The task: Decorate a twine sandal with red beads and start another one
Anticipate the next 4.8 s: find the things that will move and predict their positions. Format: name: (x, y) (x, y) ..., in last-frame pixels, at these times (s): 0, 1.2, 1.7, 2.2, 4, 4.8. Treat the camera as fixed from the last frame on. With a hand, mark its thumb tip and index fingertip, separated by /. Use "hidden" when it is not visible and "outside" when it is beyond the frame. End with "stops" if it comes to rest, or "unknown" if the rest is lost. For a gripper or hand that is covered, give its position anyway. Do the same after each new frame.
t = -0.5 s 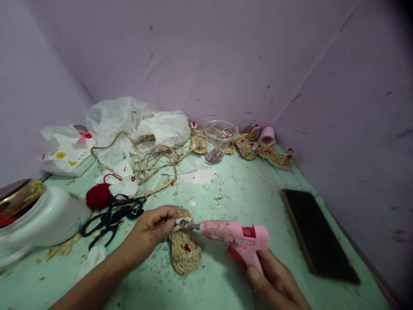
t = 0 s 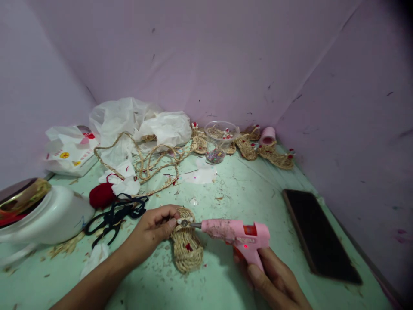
pink hot glue gun: (239, 235) hidden hidden (217, 256) (260, 206) (245, 191)
decorated twine sandal with straps: (187, 242) (190, 241) (186, 241) (182, 244) (181, 247) (178, 260)
left hand: (182, 221)/(181, 225) (183, 222)/(181, 224) (180, 225)/(179, 232) (178, 227)/(179, 238) (175, 222)/(174, 227) (170, 233)/(170, 236)

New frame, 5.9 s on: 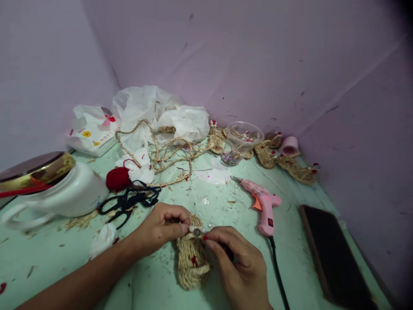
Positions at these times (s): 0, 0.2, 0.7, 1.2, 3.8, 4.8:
decorated twine sandal with straps: (192, 256) (191, 255) (191, 255) (144, 217) (195, 253) (204, 243)
small red bead: (205, 239) (201, 239) (201, 237) (135, 176) (193, 235) (205, 218)
small red bead: hidden hidden hidden (195, 218) (205, 232) (214, 222)
left hand: (190, 229)/(188, 234) (191, 229)/(188, 234) (192, 230)/(189, 235) (136, 179)/(141, 174) (193, 230)/(192, 235) (204, 219)/(202, 222)
right hand: (211, 240)/(203, 244) (209, 241)/(199, 241) (220, 241)/(216, 233) (246, 224)/(242, 220) (241, 232)/(238, 226) (218, 223)/(215, 222)

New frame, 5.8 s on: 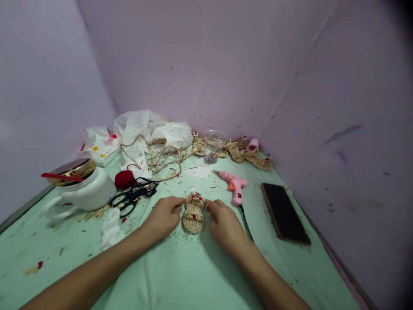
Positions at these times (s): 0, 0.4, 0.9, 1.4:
decorated twine sandal with straps: (194, 214) (193, 213) (196, 198) (189, 200)
small red bead: (193, 195) (193, 194) (193, 194) (180, 193)
small red bead: (201, 198) (202, 196) (203, 193) (190, 193)
left hand: (181, 209)/(189, 213) (186, 217)/(185, 223) (191, 206)/(191, 207) (187, 202)/(186, 209)
right hand: (214, 215)/(204, 204) (202, 227)/(202, 219) (197, 212)/(205, 204) (196, 216)/(196, 202)

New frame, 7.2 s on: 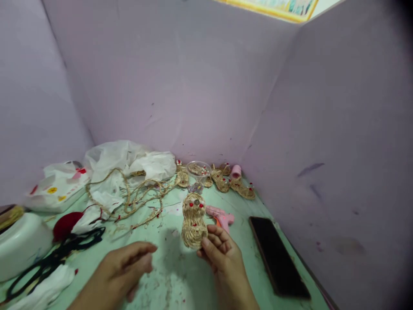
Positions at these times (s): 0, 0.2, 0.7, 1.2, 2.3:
decorated twine sandal with straps: (194, 221) (185, 237) (177, 250) (177, 251) (179, 265)
small red bead: (191, 204) (178, 221) (170, 239) (169, 240) (173, 244)
small red bead: (201, 206) (187, 220) (181, 238) (181, 241) (183, 244)
left hand: (163, 258)/(163, 249) (176, 255)/(174, 251) (171, 268)/(170, 278) (172, 265)/(172, 272) (167, 264)/(177, 255)
right hand: (204, 237)/(209, 229) (192, 253)/(196, 241) (182, 265)/(182, 256) (186, 257)/(183, 258) (197, 261)/(184, 255)

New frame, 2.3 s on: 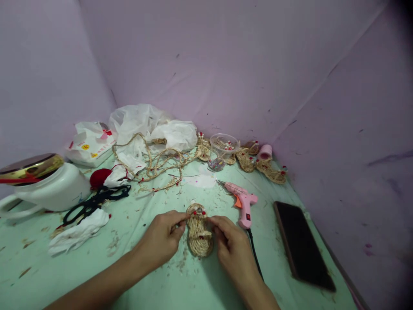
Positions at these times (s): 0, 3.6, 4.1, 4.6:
left hand: (186, 226)/(195, 221) (213, 277)/(203, 289) (187, 214)/(188, 231) (217, 154)/(219, 145)
right hand: (217, 230)/(204, 223) (218, 306)/(221, 285) unknown

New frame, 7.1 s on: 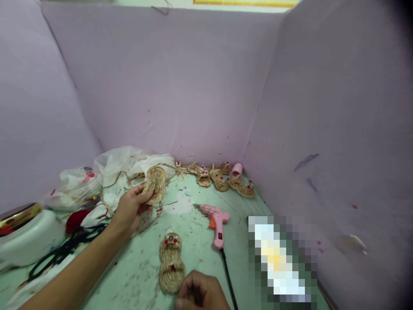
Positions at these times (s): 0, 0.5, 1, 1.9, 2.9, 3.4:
pink hot glue gun: (217, 217) (217, 217) (217, 217) (214, 204) (210, 203) (210, 203)
decorated twine sandal with straps: (172, 263) (172, 263) (172, 263) (172, 263) (182, 247) (176, 236)
plain twine sandal sole: (154, 186) (142, 205) (134, 205) (155, 214) (162, 205) (160, 206)
small red bead: (166, 242) (166, 242) (166, 242) (166, 242) (179, 230) (172, 234)
small red bead: (176, 242) (176, 242) (176, 242) (176, 242) (189, 233) (182, 236)
left hand: (156, 192)/(154, 192) (140, 199)/(142, 200) (135, 204)/(134, 206) (156, 213)/(157, 214) (162, 222)/(161, 205) (176, 239)/(173, 245)

